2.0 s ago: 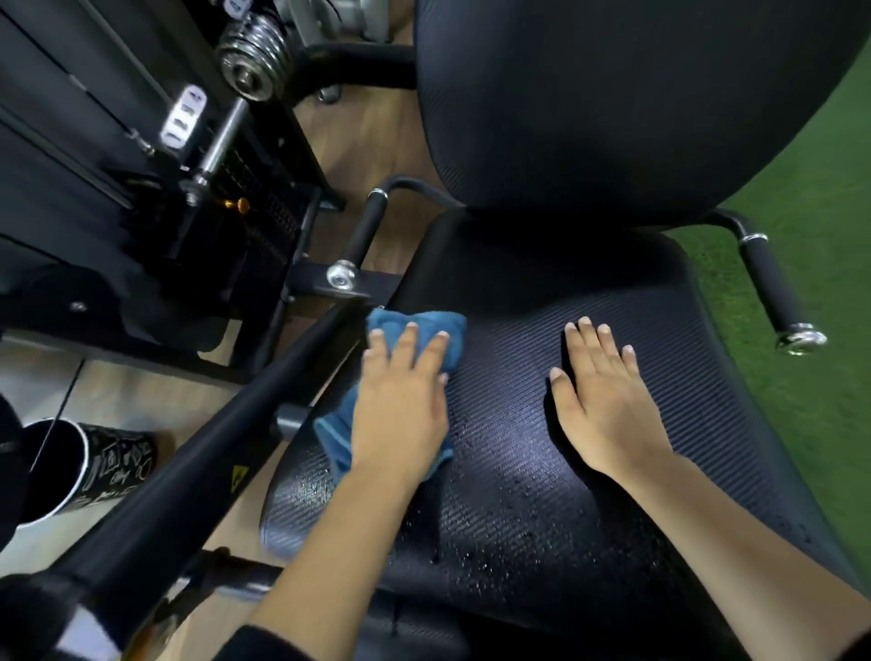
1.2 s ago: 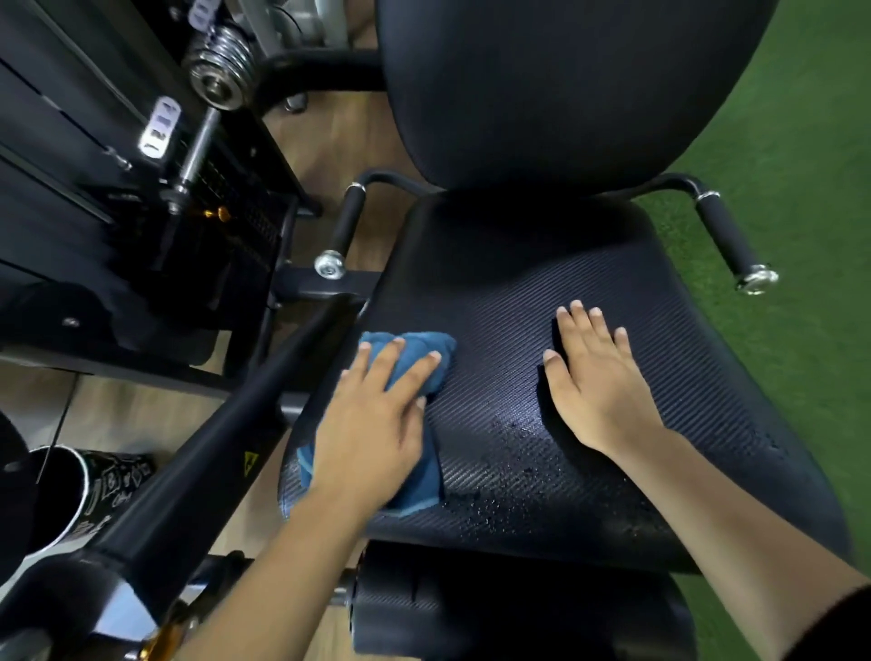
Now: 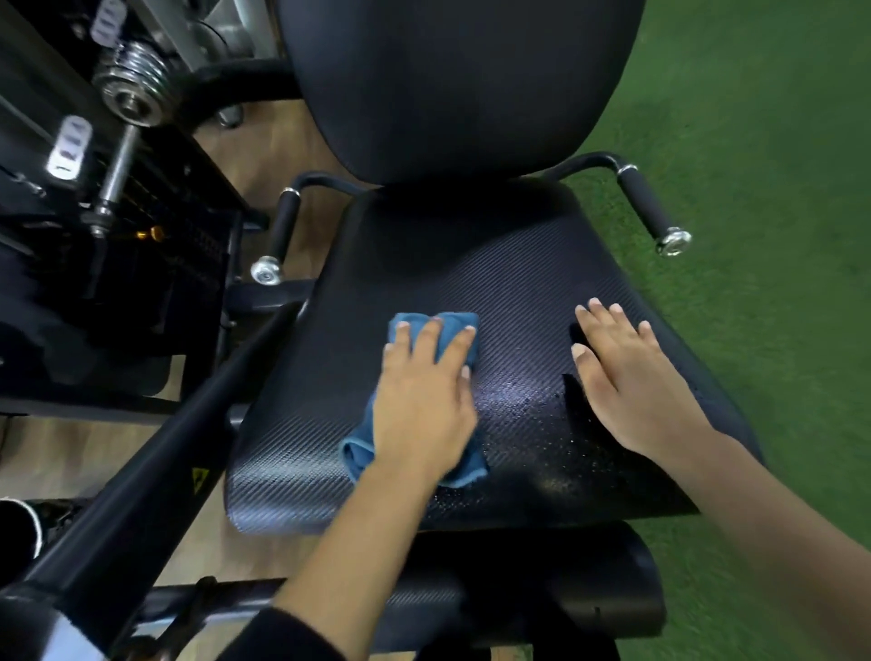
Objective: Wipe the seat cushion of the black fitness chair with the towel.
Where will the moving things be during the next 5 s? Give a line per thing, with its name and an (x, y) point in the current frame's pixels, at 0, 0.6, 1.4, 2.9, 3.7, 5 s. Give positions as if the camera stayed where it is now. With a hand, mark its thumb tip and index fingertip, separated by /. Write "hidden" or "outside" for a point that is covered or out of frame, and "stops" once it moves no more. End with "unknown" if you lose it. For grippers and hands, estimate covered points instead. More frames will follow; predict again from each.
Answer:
blue towel: (421, 398) (524, 426) (538, 366) (576, 258) (581, 257) (329, 391)
left hand: (461, 366)/(459, 331) (570, 408)/(586, 366) (577, 334)/(593, 301) (640, 232)/(616, 245) (646, 243)/(626, 250) (352, 370)/(353, 326)
right hand: (577, 343)/(578, 303) (684, 389)/(684, 338) (733, 398)/(739, 356) (657, 309)/(650, 311) (669, 309)/(666, 331) (486, 415)/(493, 350)

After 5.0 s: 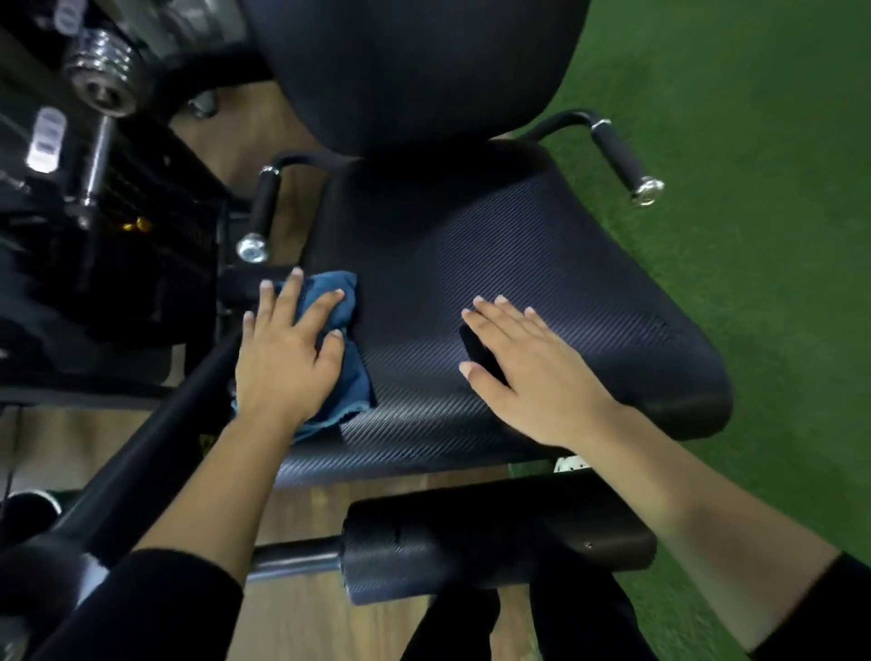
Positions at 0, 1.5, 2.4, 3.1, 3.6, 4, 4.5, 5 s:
blue towel: (316, 354) (303, 448) (482, 421) (519, 410) (542, 413) (616, 398) (519, 396) (622, 339)
left hand: (335, 333)/(335, 293) (323, 426)/(316, 401) (519, 413)/(516, 386) (547, 406)/(547, 380) (559, 417)/(555, 382) (661, 398)/(654, 367) (536, 393)/(535, 363) (684, 294)/(692, 281)
right hand: (462, 360)/(467, 302) (524, 477)/(503, 365) (652, 464)/(680, 355) (671, 438)/(707, 357) (679, 441)/(716, 358) (683, 439)/(725, 357) (694, 442)/(732, 365) (703, 441)/(733, 367)

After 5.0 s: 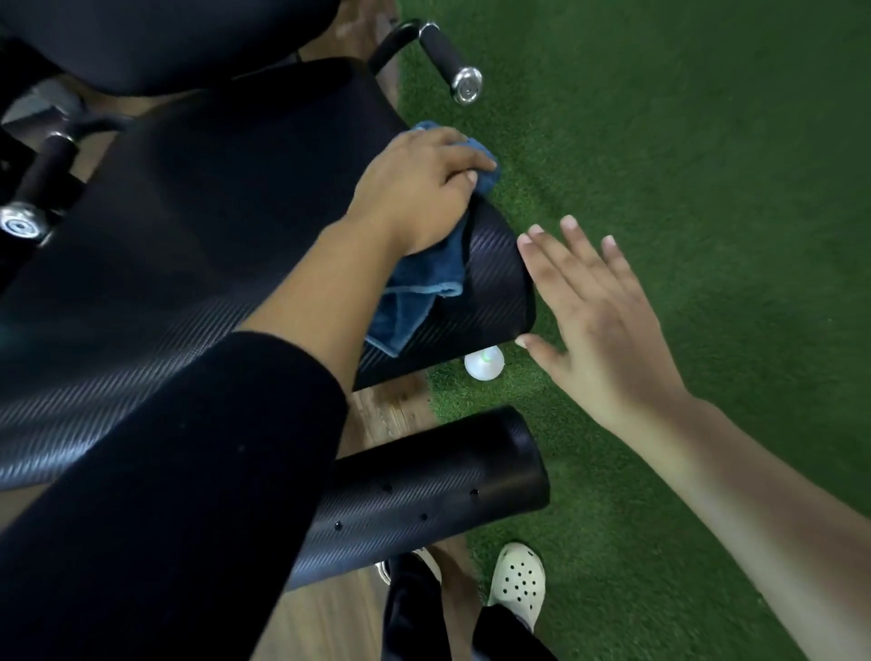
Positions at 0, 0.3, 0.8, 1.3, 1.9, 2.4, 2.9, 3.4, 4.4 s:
blue towel: (429, 238) (417, 272) (416, 273) (368, 265) (363, 260) (365, 289) (291, 328) (349, 312) (259, 278)
left hand: (471, 166)/(491, 154) (467, 222)/(489, 198) (450, 230)/(467, 194) (221, 228)/(219, 195) (211, 234)/(209, 193) (199, 425)/(146, 275) (187, 462)/(91, 316) (100, 381)/(76, 305) (126, 217)/(108, 185)
right hand: (527, 338)/(531, 239) (525, 340)/(530, 242) (562, 320)/(541, 224) (300, 238)/(341, 177) (306, 294)/(337, 213) (363, 401)/(318, 240) (319, 419)/(242, 312) (302, 396)/(322, 253) (223, 242)/(239, 193)

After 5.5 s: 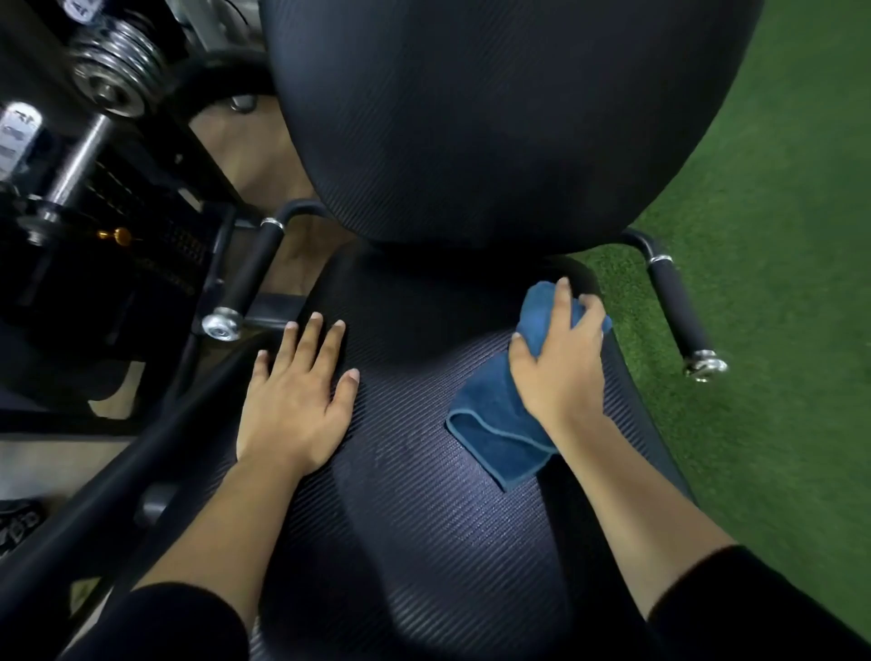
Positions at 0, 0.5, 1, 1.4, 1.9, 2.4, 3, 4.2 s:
blue towel: (524, 386) (520, 346) (463, 328) (387, 326) (426, 382) (429, 368) (349, 307) (282, 488)
left hand: (351, 369)/(334, 317) (358, 357)/(333, 306) (317, 338)/(284, 282) (294, 335)/(273, 290) (336, 352)/(317, 312) (469, 330)/(463, 285) (365, 266)/(341, 236) (341, 439)/(349, 384)
right hand: (514, 333)/(565, 287) (510, 290)/(541, 272) (449, 285)/(484, 268) (369, 301)/(396, 260) (398, 341)/(436, 290) (524, 350)/(541, 310) (523, 348)/(538, 306) (516, 375)/(540, 329)

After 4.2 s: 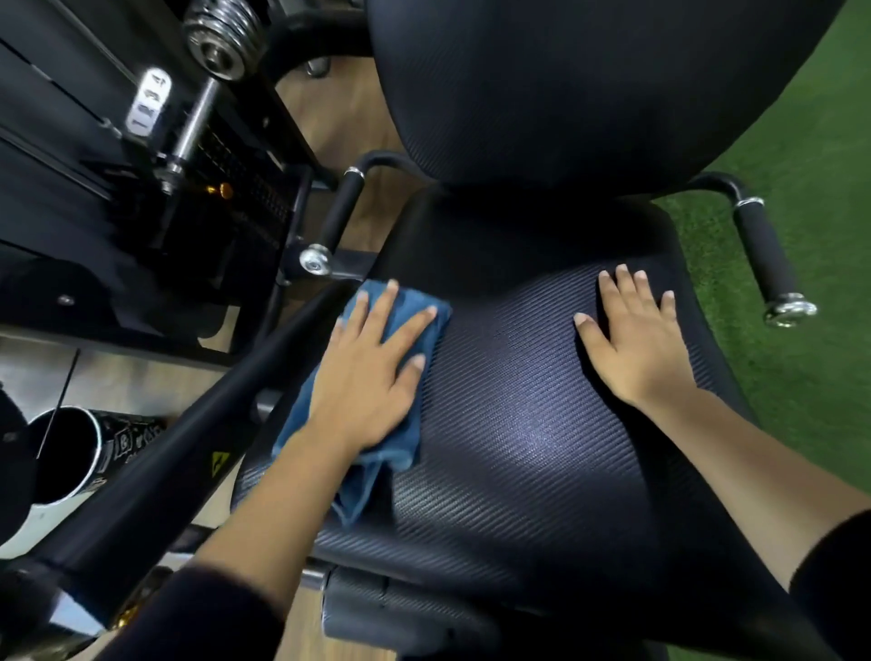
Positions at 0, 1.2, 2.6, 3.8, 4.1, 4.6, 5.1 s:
blue towel: (370, 393) (468, 441) (535, 375) (544, 371) (592, 319) (608, 427) (387, 365)
left hand: (420, 355)/(426, 311) (514, 437)/(536, 388) (571, 366)/(607, 329) (584, 362)/(613, 321) (647, 305)/(667, 268) (654, 436)/(709, 400) (413, 342)/(416, 297)
right hand: (582, 313)/(609, 271) (614, 365)/(621, 310) (655, 371)/(669, 312) (756, 454)/(771, 393) (758, 462)/(777, 402) (764, 469)/(776, 412) (682, 417)/(720, 353)

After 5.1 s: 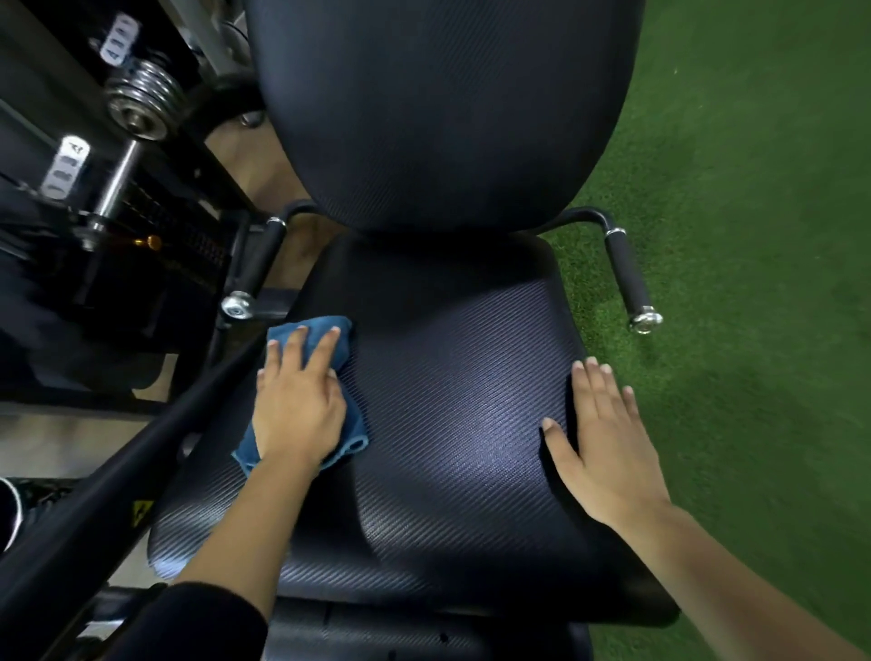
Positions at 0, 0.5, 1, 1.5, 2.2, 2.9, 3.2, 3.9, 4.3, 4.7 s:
blue towel: (302, 395) (394, 311) (487, 338) (533, 451) (466, 415) (393, 354) (433, 338) (439, 327) (338, 321) (400, 351)
left hand: (325, 372)/(326, 331) (426, 282)/(425, 249) (530, 329)/(549, 297) (585, 459)/(624, 435) (501, 398)/(524, 361) (430, 322)/(429, 289) (466, 315)/(482, 284) (473, 312)/(488, 280) (355, 294)/(345, 264) (423, 333)/(438, 301)
right hand: (549, 415)/(581, 359) (539, 406)/(567, 352) (544, 406)/(587, 352) (613, 501)/(651, 433) (580, 456)/(613, 390) (508, 396)/(541, 342) (506, 394)/(538, 340) (502, 347)/(530, 303) (504, 350)/(530, 305) (503, 353)/(530, 310)

